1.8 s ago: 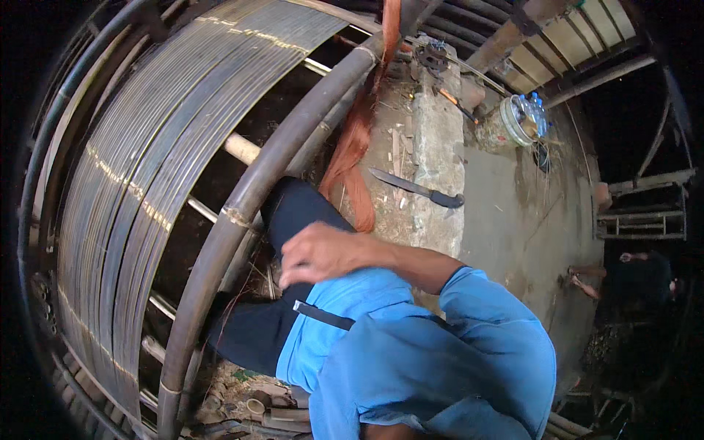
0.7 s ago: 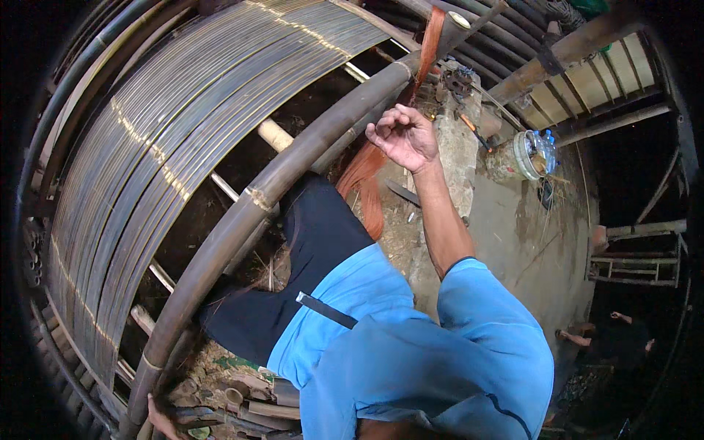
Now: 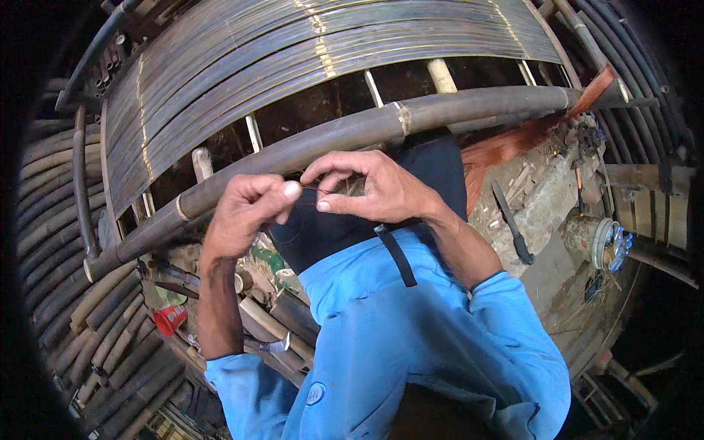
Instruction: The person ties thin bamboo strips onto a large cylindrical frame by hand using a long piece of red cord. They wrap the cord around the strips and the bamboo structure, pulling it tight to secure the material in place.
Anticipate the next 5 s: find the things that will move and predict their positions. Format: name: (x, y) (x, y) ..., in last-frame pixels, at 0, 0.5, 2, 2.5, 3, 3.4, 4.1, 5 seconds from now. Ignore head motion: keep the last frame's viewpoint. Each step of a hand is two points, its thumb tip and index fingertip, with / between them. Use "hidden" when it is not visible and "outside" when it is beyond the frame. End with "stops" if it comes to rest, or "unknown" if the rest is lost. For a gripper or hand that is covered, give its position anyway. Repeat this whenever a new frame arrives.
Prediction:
thin red cord strand: (309, 189) (265, 192) (333, 163) (317, 174) (306, 205) (355, 158) (352, 160) (354, 167)
left hand: (294, 189)/(284, 218) (89, 243)/(100, 245) (215, 183)/(224, 192) (111, 243)/(116, 236) (100, 301)/(102, 294) (321, 167)/(326, 158) (342, 157)/(354, 152) (349, 167)/(354, 174)
right hand: (325, 208)/(311, 181) (413, 162)/(409, 165) (456, 158)/(453, 159) (522, 150)/(524, 150) (508, 138)/(515, 135) (400, 144)/(399, 134) (360, 163)/(356, 160) (360, 167)/(358, 162)

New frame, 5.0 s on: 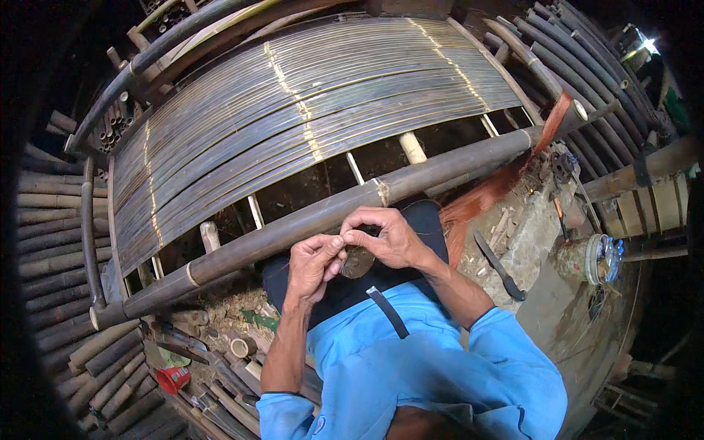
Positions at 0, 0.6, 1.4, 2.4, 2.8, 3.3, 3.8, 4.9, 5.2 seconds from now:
thin red cord strand: (342, 240) (338, 268) (301, 261) (303, 248) (308, 249) (307, 254) (309, 256) (249, 220) (264, 215)
left hand: (338, 240)/(343, 246) (130, 421)/(125, 421) (296, 255)/(291, 240) (298, 253)/(289, 237) (304, 255)/(293, 237) (301, 252)/(305, 244) (308, 262)/(309, 258) (235, 225)/(233, 224) (257, 216)/(259, 220)
right hand: (347, 239)/(345, 235) (463, 119)/(457, 122) (301, 250)/(304, 243) (311, 245)/(312, 243) (314, 249)/(312, 242) (313, 254)/(308, 245) (316, 251)/(312, 248) (270, 212)/(270, 206) (273, 215)/(278, 214)

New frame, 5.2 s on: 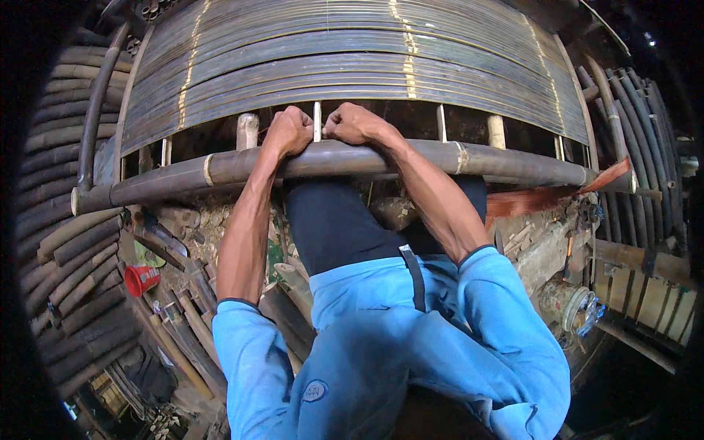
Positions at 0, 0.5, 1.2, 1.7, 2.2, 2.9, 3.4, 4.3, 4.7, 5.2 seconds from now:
thin red cord strand: (317, 130) (298, 164) (320, 165) (315, 165) (320, 152) (324, 151) (311, 156) (318, 147) (322, 147) (312, 144)
left hand: (309, 127)/(308, 132) (290, 163)/(303, 149) (306, 168)/(313, 162) (307, 160)/(311, 156) (313, 153)/(317, 149) (317, 160)/(317, 153) (306, 156)/(305, 151) (313, 149)/(317, 150) (315, 157)/(312, 144) (299, 145)/(297, 139)
right hand: (328, 133)/(331, 134) (338, 153)/(331, 152) (330, 178)/(324, 175) (321, 191)/(316, 177) (330, 143)/(333, 138) (328, 152)/(321, 156) (317, 171)/(314, 158) (325, 150)/(325, 148) (325, 147)/(319, 151) (327, 143)/(328, 142)

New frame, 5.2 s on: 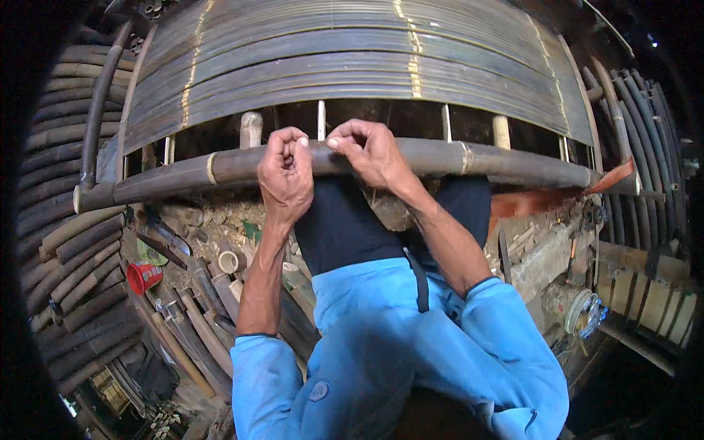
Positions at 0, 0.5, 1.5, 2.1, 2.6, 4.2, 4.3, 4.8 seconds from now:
thin red cord strand: (317, 143) (314, 136) (327, 131) (270, 173) (336, 166) hidden hidden hidden
thin red cord strand: hidden hidden hidden hidden hidden (565, 215) (565, 215) (583, 226)
left hand: (303, 144)/(301, 138) (252, 96)/(268, 133) (318, 101)/(310, 131) (213, 143)/(211, 188) (139, 227)/(170, 217) (479, 149)/(475, 147) (478, 150)/(474, 147) (493, 171)/(489, 164)
right hand: (332, 142)/(333, 141) (334, 131)/(338, 130) (336, 144)/(341, 141) (283, 177)/(310, 176) (421, 151)/(418, 128) (578, 219)/(574, 217) (578, 219)/(574, 217) (587, 227)/(582, 226)

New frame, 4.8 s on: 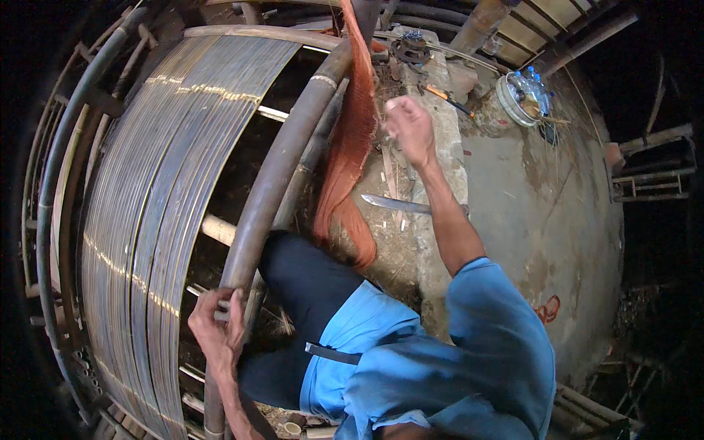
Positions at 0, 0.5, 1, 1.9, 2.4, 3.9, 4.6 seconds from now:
orange-red hank of cord: (348, 159) (327, 119) (328, 152) (317, 195) (323, 194) (373, 180) (314, 186)
thin red cord strand: (380, 115) (270, 248) (263, 238) (311, 236) (304, 240) (157, 309) (181, 319)
left hand: (236, 293)/(231, 291) (165, 236)/(192, 260) (124, 267)/(143, 201) (312, 257)/(300, 231) (302, 276)/(304, 273) (104, 400)/(104, 392) (134, 362)/(145, 363)
right hand: (384, 110)/(381, 115) (298, 244)/(299, 236) (302, 236)/(309, 240) (316, 159)/(300, 173) (312, 181)/(297, 191) (373, 139)/(363, 122) (251, 291)/(216, 247)

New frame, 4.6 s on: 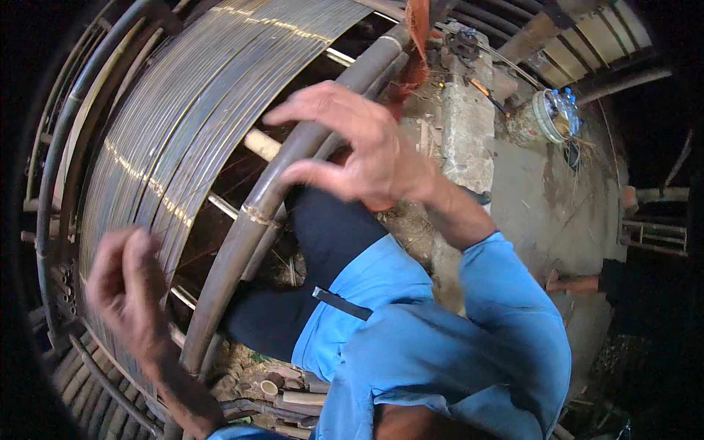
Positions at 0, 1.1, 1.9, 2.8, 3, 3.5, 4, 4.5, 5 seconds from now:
orange-red hank of cord: (405, 88) (405, 88) (378, 154) (334, 217) (339, 213) (331, 227) (196, 200) (427, 162) (397, 89)
thin red cord strand: (209, 198) (341, 158) (516, 6) (415, 101) (405, 102) (425, 104) (421, 77) hidden hidden
left hand: (131, 237)/(143, 245) (345, 167)/(341, 172) (369, 185)/(365, 179) (324, 245)/(266, 234) (300, 229)/(280, 229) (266, 261)/(270, 245) (172, 325)/(170, 312) (489, 342)/(478, 329) (310, 287)/(288, 227)
right hand: (303, 181)/(287, 121) (292, 136)/(314, 150) unknown

